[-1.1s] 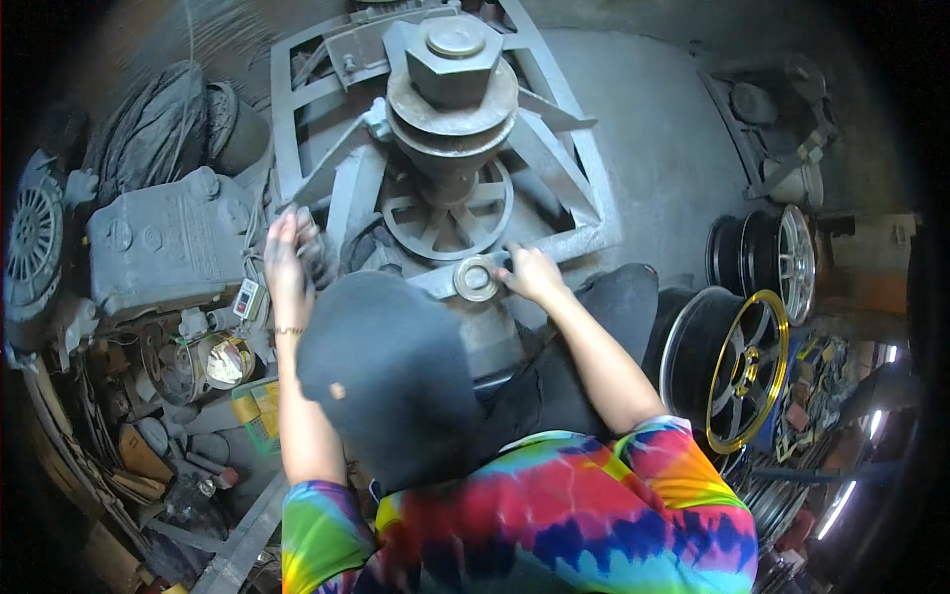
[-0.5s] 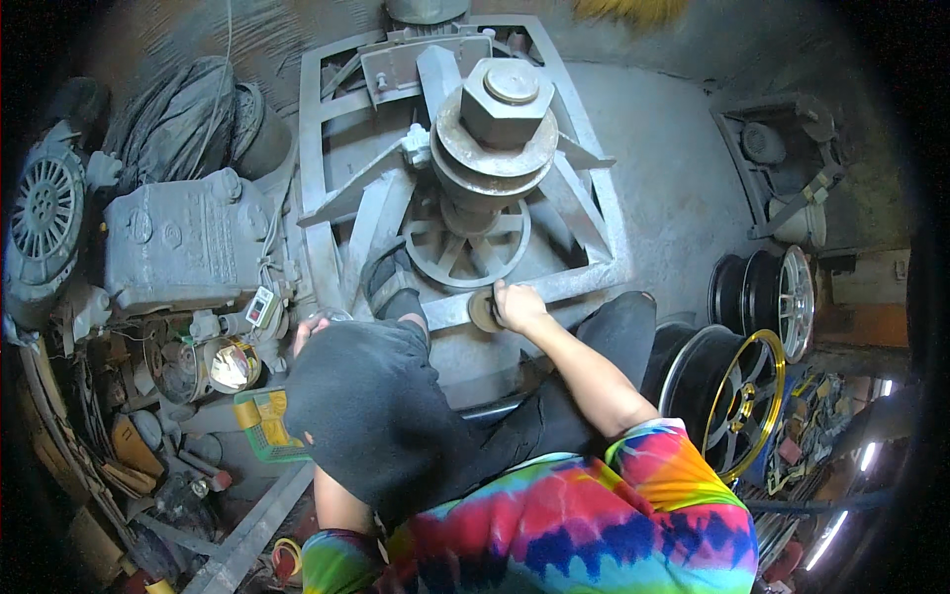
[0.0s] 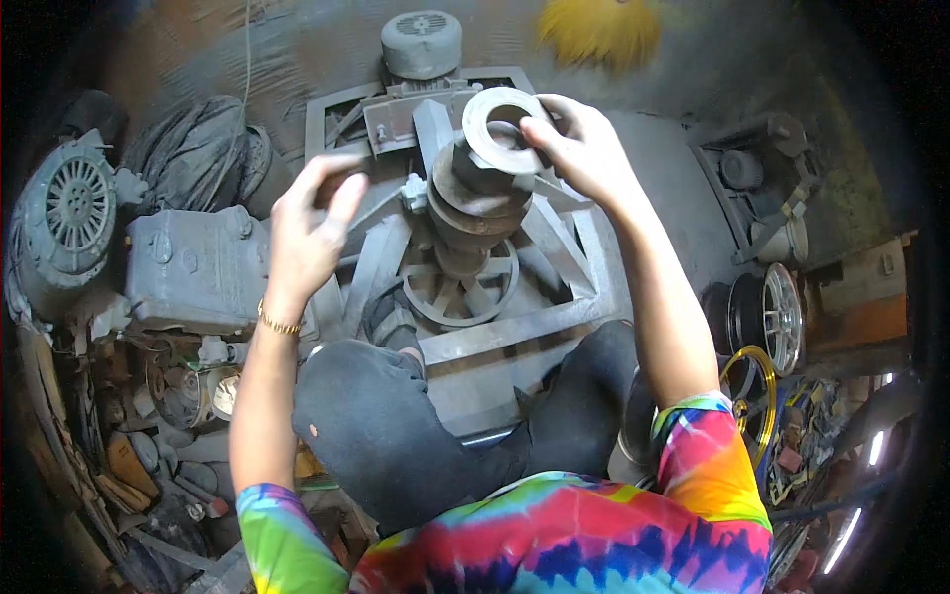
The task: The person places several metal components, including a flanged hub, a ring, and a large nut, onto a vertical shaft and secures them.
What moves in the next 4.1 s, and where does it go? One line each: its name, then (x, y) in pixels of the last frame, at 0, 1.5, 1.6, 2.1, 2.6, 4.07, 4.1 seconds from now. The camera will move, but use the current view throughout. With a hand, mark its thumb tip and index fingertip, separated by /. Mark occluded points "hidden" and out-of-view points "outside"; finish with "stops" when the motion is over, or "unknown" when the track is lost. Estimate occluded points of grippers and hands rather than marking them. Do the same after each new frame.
metal spacer ring: (506, 129) (503, 124) (503, 124) (493, 92) (280, 155) hidden hidden
left hand: (358, 186)/(358, 169) (511, 169)/(476, 88) (513, 171)/(480, 89) (509, 133)/(463, 45) (319, 209)/(249, 85) (326, 384)/(313, 388) (326, 386)/(316, 390)
right hand: (525, 129)/(530, 112) (622, 304)/(629, 293) (624, 305)/(633, 292) (612, 304)/(626, 292) (611, 293)/(618, 277) (674, 354)/(680, 348) (675, 348)/(681, 341)

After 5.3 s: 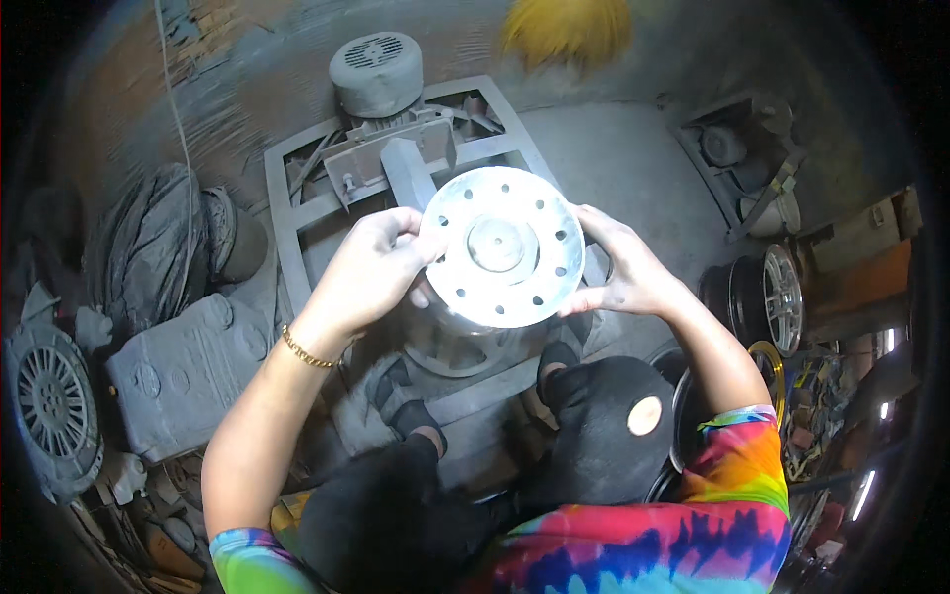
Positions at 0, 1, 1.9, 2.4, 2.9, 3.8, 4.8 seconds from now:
shiny flanged hub with bolt holes: (500, 247) (501, 242) (500, 242) (509, 240) (518, 237) stops
left hand: (447, 237)/(440, 248) (449, 217)/(438, 219) (446, 221)/(438, 220) (437, 214)/(421, 207) (361, 230)/(339, 177) (591, 332)/(522, 114) (438, 175)/(399, 90)
right hand: (564, 314)/(555, 201) (563, 302)/(545, 176) (498, 291)/(491, 205) (499, 302)/(497, 198) (641, 326)/(668, 276) (593, 329)/(590, 310) (614, 361)/(615, 329)

